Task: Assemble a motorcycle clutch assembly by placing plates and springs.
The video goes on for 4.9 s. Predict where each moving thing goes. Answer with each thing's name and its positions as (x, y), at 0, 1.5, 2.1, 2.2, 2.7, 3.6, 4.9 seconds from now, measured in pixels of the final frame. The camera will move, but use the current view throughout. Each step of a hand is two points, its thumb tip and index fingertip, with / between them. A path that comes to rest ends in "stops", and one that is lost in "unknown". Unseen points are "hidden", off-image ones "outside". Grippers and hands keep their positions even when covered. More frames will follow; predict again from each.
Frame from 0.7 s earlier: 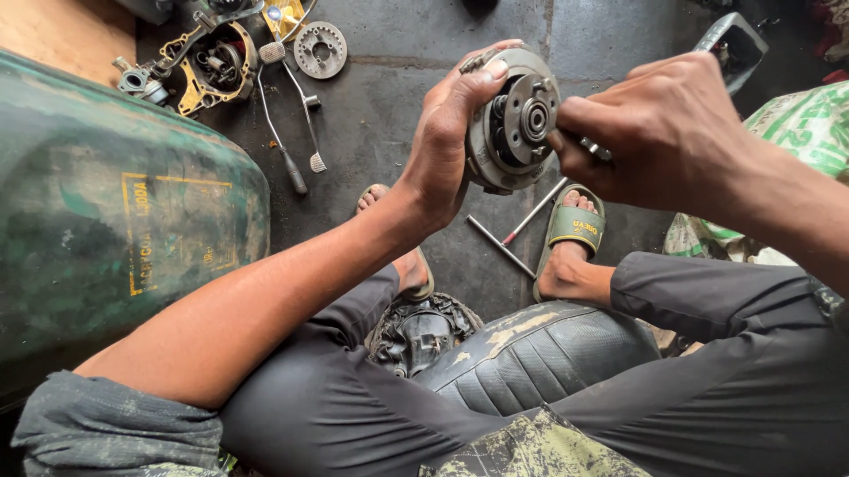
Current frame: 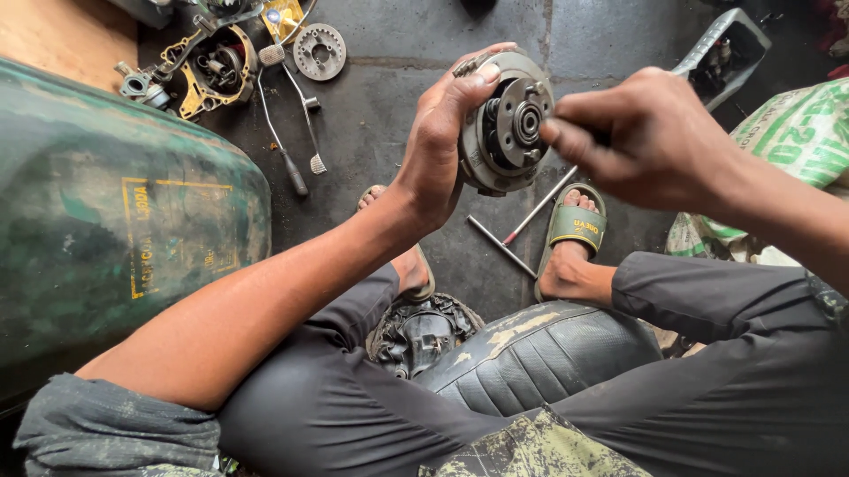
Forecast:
round metal clutch assembly: (508, 122) (506, 129) (507, 130) (509, 130) (514, 136) stops
small steel bolt: hidden (558, 114) (550, 113) (550, 112) (556, 122) (552, 128) (546, 129)
left hand: (479, 75)/(515, 49) (477, 81)/(513, 60) (478, 76)/(518, 63) (480, 79)/(519, 65) (491, 86)/(529, 74) (495, 93)/(524, 71) (497, 97)/(524, 70)
right hand: (555, 138)/(561, 134) (589, 99)/(580, 83) (568, 98)/(577, 87) (574, 114)/(574, 90) (575, 129)/(571, 112) (567, 141)/(575, 122) (557, 142)/(574, 126)

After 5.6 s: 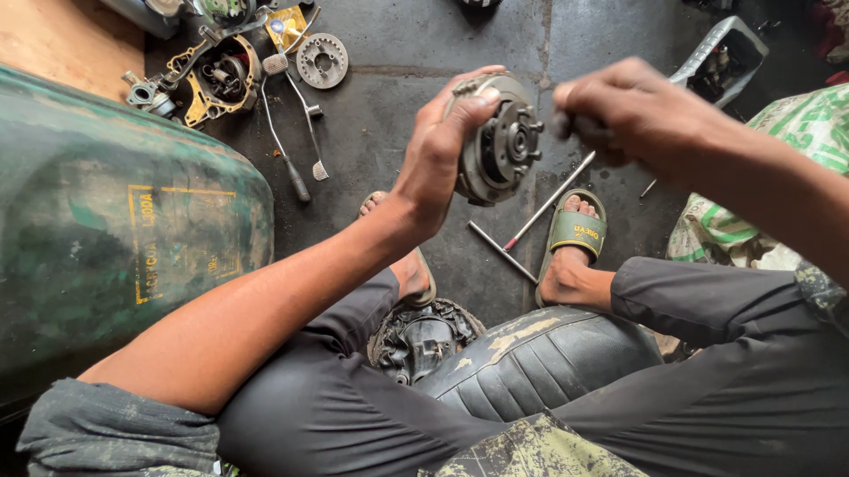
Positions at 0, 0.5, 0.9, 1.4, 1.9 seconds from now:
round metal clutch assembly: (496, 139) (488, 144) (505, 153) (512, 155) (511, 150)
small steel bolt: (535, 127) (527, 133) (543, 141) (547, 142) hidden
small steel bolt: hidden hidden (537, 125) (547, 108) (529, 126)
left hand: (484, 98)/(505, 73) (479, 102)/(498, 82) (492, 107)/(517, 94) (502, 103)/(522, 102) (497, 96)/(522, 98)
right hand: (558, 102)/(566, 141) (585, 119)/(568, 103) (566, 141)/(551, 120) (551, 125)/(560, 111) (552, 131)/(570, 122)

